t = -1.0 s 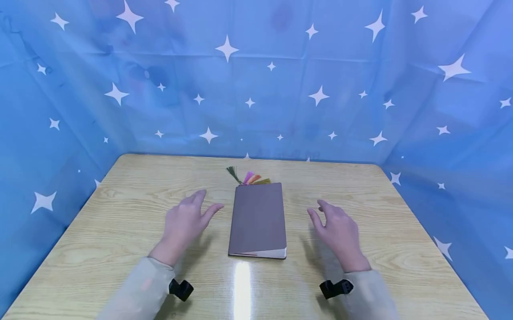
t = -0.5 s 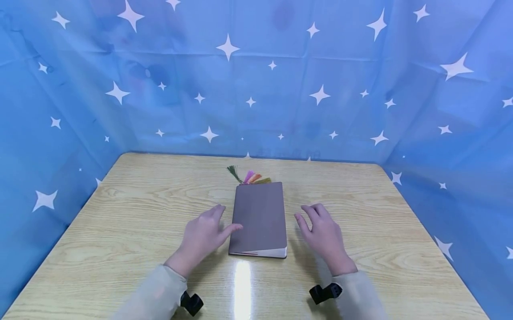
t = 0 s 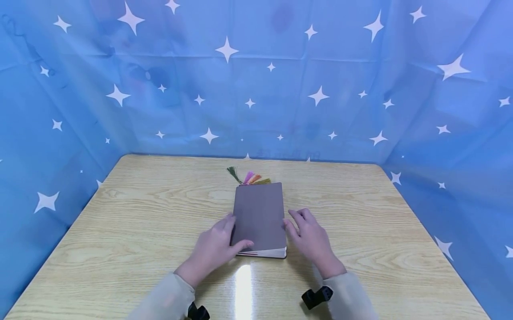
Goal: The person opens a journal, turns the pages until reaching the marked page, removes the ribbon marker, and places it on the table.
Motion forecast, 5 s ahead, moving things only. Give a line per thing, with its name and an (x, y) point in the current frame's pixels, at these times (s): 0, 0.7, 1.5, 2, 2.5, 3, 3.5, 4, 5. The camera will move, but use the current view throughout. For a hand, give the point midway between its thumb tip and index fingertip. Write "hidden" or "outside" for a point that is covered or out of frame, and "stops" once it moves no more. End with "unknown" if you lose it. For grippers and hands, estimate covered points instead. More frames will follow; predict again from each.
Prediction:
gray-brown journal: (259, 220) (258, 218) (254, 219) (242, 218) (236, 218) stops
left hand: (249, 230) (258, 239) (236, 221) (210, 219) (207, 230) (208, 233) unknown
right hand: (294, 217) (288, 216) (282, 224) (281, 235) (280, 236) (281, 239) (281, 240) (281, 238) (278, 227)

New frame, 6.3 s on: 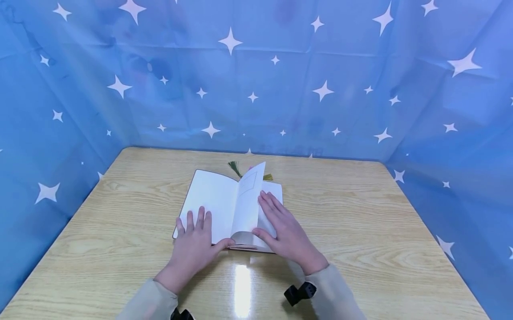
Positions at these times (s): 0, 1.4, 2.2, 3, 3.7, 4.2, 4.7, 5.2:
left hand: (226, 226) (209, 220) (207, 227) (208, 231) (210, 230) (214, 227) stops
right hand: (264, 214) (271, 229) (275, 239) (271, 239) (261, 240) (257, 234) (255, 226) (257, 227)

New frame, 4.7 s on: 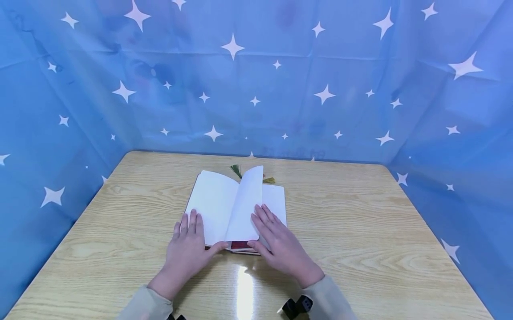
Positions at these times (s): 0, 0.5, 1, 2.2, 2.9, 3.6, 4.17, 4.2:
right hand: (258, 228) (259, 229) (261, 229) (272, 229) (274, 222) (277, 205) (274, 202) (274, 202)

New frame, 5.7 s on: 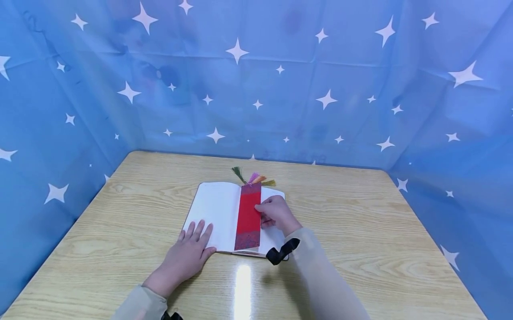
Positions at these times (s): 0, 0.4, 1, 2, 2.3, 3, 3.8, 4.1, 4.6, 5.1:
red bookmark with pink tassel: (248, 215) (252, 213) (267, 212) (292, 213) (299, 215) (308, 224) stops
right hand: (263, 208) (267, 204) (282, 205) (307, 206) (315, 208) (323, 218) (318, 223) (310, 226) (292, 234) (286, 240)

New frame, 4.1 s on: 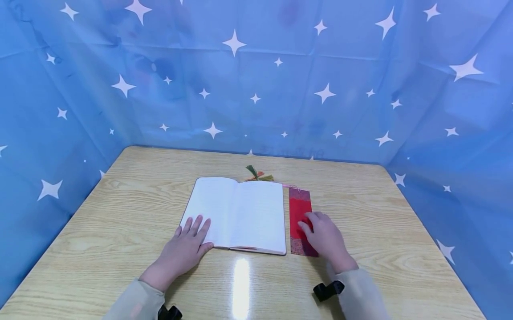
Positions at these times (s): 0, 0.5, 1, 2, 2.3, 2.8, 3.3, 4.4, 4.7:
right hand: (308, 221) (290, 230) (284, 236) (281, 236) (280, 233) (281, 229) (277, 226) (262, 218) (261, 219)

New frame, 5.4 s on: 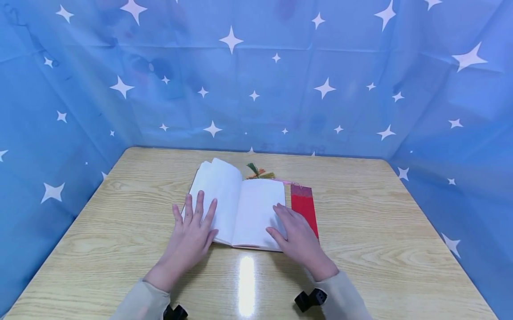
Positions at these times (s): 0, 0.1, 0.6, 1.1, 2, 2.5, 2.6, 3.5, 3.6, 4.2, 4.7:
left hand: (222, 215) (222, 218) (220, 224) (220, 227) unknown
right hand: (276, 220) (278, 222) (283, 231) (283, 234) (282, 236) (280, 234) (280, 233) (270, 222) (269, 221) (265, 218) (264, 217)

